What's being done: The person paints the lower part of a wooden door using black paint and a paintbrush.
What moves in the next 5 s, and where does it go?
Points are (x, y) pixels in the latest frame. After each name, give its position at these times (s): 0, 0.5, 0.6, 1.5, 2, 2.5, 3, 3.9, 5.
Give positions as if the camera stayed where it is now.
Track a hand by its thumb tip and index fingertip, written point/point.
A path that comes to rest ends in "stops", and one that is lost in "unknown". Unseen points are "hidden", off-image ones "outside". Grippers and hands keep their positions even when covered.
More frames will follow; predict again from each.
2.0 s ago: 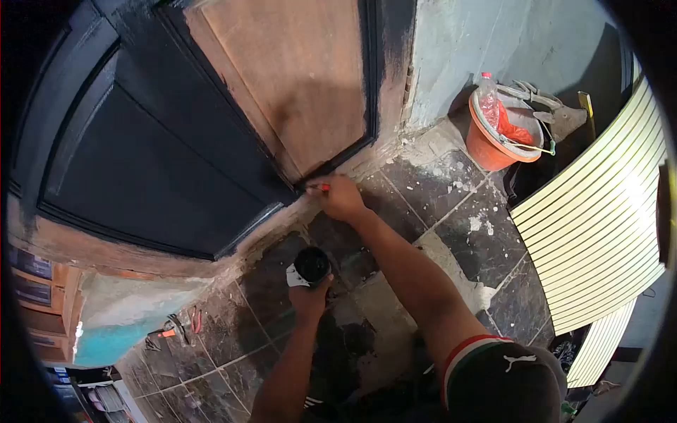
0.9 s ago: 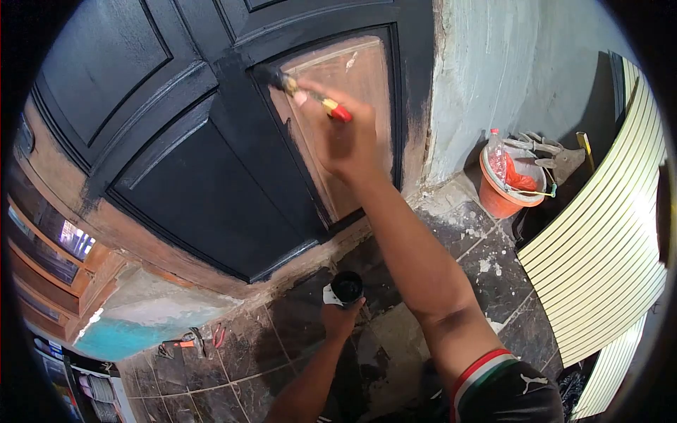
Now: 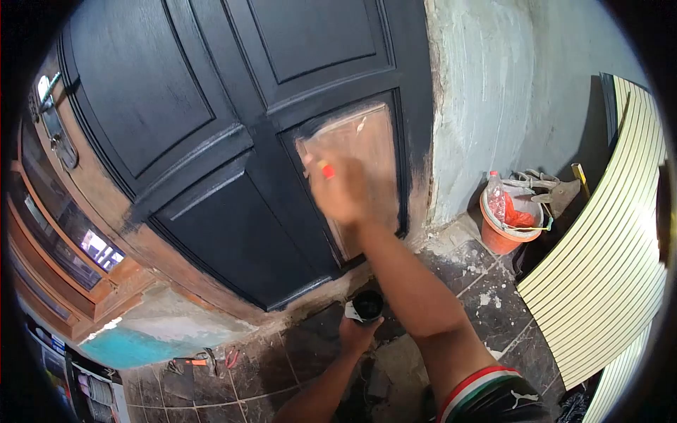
paintbrush with red-tipped handle: (316, 164) (412, 121) (379, 134) (335, 232) (358, 274) (340, 283) (344, 275) (363, 272) (356, 243)
cup of black paint: (366, 307) (363, 311) (363, 312) (345, 319) (328, 319) (330, 303) (324, 301) (323, 312) (328, 310)
left hand: (382, 318)/(364, 303) (381, 321)/(361, 306) (382, 323)/(362, 309) (362, 326)/(342, 318) (346, 322)/(325, 314) (342, 309)/(322, 296) (340, 308)/(321, 297) (339, 317)/(322, 308) (344, 316)/(325, 306)
right hand: (311, 157)/(313, 147) (399, 117)/(400, 112) (367, 134)/(370, 126) (329, 236)/(332, 236) (356, 272)/(359, 268) (336, 288)/(341, 282) (343, 271)/(347, 272) (361, 270)/(361, 269) (360, 248)/(359, 245)

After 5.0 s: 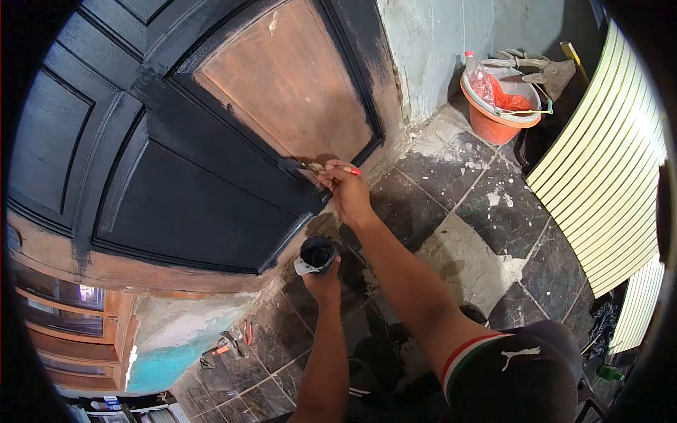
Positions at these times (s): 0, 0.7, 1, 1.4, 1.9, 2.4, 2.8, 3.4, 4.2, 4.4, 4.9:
paintbrush with red-tipped handle: (319, 167) (314, 181) (307, 174) (316, 165) (310, 164) (325, 172) (334, 188) (345, 196) (343, 208) (371, 178) (345, 201)
right hand: (327, 171)/(325, 169) (312, 181)/(313, 180) (304, 172)/(307, 171) (311, 168)/(313, 170) (312, 161)/(316, 169) (322, 174)/(321, 175) (329, 188)/(331, 187) (344, 196)/(345, 195) (344, 205)/(344, 205) (366, 177)/(364, 179) (344, 204)/(346, 206)

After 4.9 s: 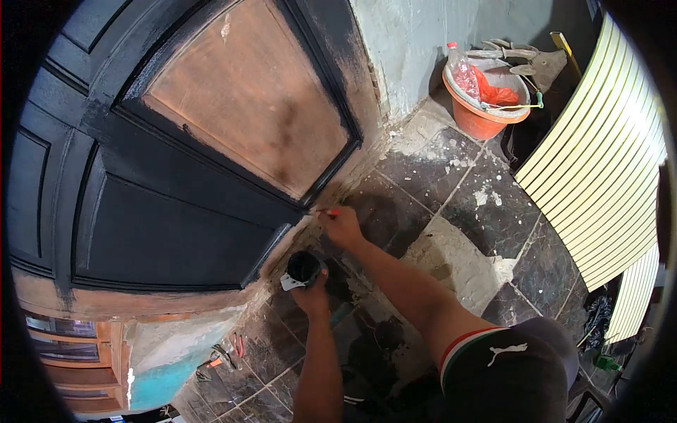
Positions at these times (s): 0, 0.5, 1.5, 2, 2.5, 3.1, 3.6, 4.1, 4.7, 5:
paintbrush with red-tipped handle: (323, 211) (332, 206) (322, 187) (329, 195) (309, 220) (353, 172) (359, 160) (351, 157) (343, 177) (352, 182)
right hand: (322, 214)/(324, 216) (327, 208)/(327, 203) (323, 194)/(323, 190) (324, 199)/(327, 193) (307, 224)/(306, 213) (352, 180)/(350, 170) (357, 165)/(356, 156) (353, 161)/(350, 151) (339, 177)/(335, 176) (344, 181)/(347, 184)

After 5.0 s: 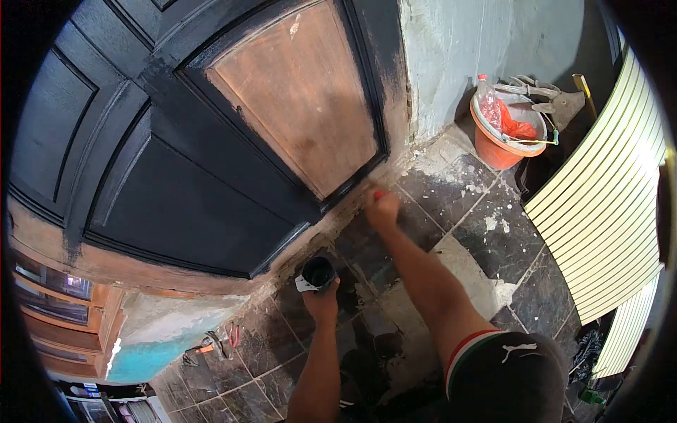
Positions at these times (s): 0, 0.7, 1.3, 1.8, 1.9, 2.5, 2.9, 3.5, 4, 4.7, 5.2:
paintbrush with red-tipped handle: (376, 191) (362, 203) (380, 188) (298, 189) (304, 163) (310, 203) (281, 195) (288, 197) (295, 38) (265, 37) (221, 73)
cup of black paint: (316, 274) (309, 279) (310, 281) (332, 256) (335, 245) (320, 208) (313, 201) (295, 200) (299, 198) (324, 207) (331, 217)
left hand: (338, 279)/(312, 271) (329, 280)/(305, 274) (330, 285)/(307, 279) (351, 262)/(324, 255) (356, 253)/(328, 241) (341, 219)/(298, 199) (329, 216)/(296, 196) (315, 210)/(274, 190) (322, 207)/(286, 193) (350, 221)/(312, 200) (359, 231)/(320, 204)
right hand: (368, 189)/(371, 193) (356, 203)/(362, 204) (372, 191)/(380, 189) (284, 193)/(304, 182) (292, 167)/(313, 159) (296, 211)/(311, 198) (269, 193)/(288, 190) (277, 201)/(289, 193) (314, 11)/(313, 28) (275, 27)/(272, 32) (226, 65)/(231, 63)

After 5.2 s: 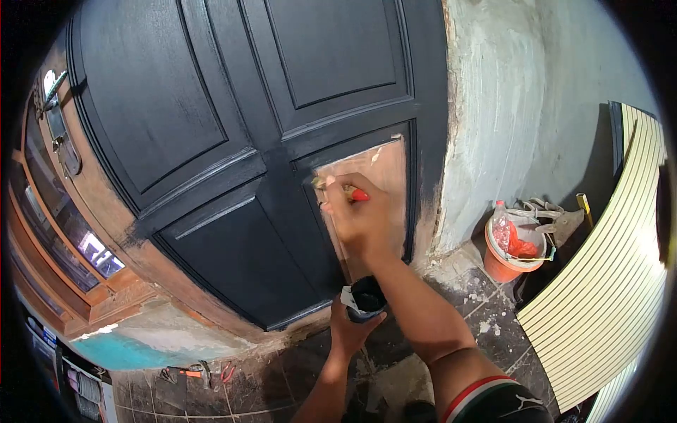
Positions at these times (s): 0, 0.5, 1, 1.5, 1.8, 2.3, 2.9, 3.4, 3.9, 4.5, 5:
paintbrush with red-tipped handle: (334, 187) (400, 158) (410, 146) (341, 174) (413, 144) (402, 150) (321, 200) (318, 198) (308, 213) (306, 224) (296, 204)
cup of black paint: (365, 299) (368, 299) (374, 299) (376, 301) (372, 300) (380, 297) (357, 308) (355, 314) (363, 341) (366, 337) (360, 332)
left hand: (383, 313)/(360, 288) (384, 313)/(360, 289) (389, 312)/(367, 288) (394, 313)/(374, 291) (388, 314)/(366, 291) (398, 311)/(377, 288) (372, 321)/(347, 299) (366, 327)/(343, 304) (373, 353)/(355, 332) (375, 349)/(358, 328) (370, 344)/(351, 326)
right hand: (340, 184)/(341, 181) (406, 148)/(405, 153) (409, 137)/(407, 146) (340, 163)/(344, 179) (425, 133)/(422, 145) (394, 143)/(402, 151) (319, 212)/(321, 205) (312, 208)/(314, 197) (308, 227)/(302, 213) (304, 232)/(303, 222) (293, 212)/(292, 201)

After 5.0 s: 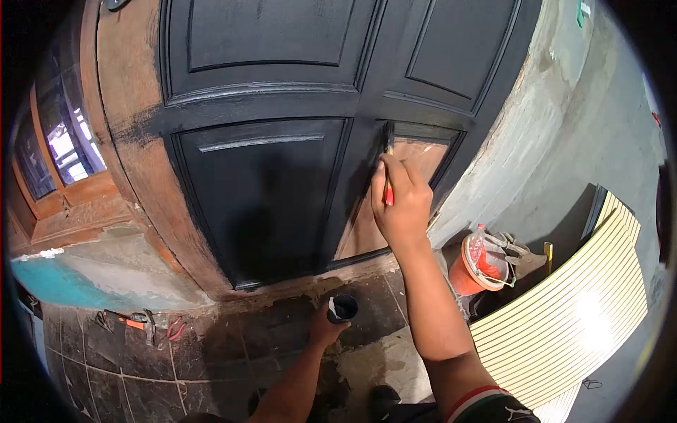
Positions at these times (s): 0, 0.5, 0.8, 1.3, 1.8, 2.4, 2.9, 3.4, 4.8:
paintbrush with red-tipped handle: (388, 162) (387, 171) (359, 214) (347, 254) (362, 220) (372, 210) (361, 235) (338, 263) (338, 288)
cup of black paint: (342, 309) (350, 312) (349, 312) (335, 310) (327, 306) (324, 308) (317, 311) (312, 314) (311, 313)
left hand: (351, 323)/(332, 301) (357, 326)/(345, 303) (357, 326)/(342, 303) (345, 320)/(325, 302) (339, 317)/(316, 301) (336, 319)/(316, 303) (329, 322)/(308, 307) stops
right hand: (381, 168)/(385, 157) (378, 171)/(382, 162) (353, 217)/(354, 208) (347, 262)/(345, 252) (356, 234)/(357, 222) (366, 220)/(367, 210) (353, 240)/(354, 231) (337, 265)/(337, 260) (337, 291)/(337, 279)

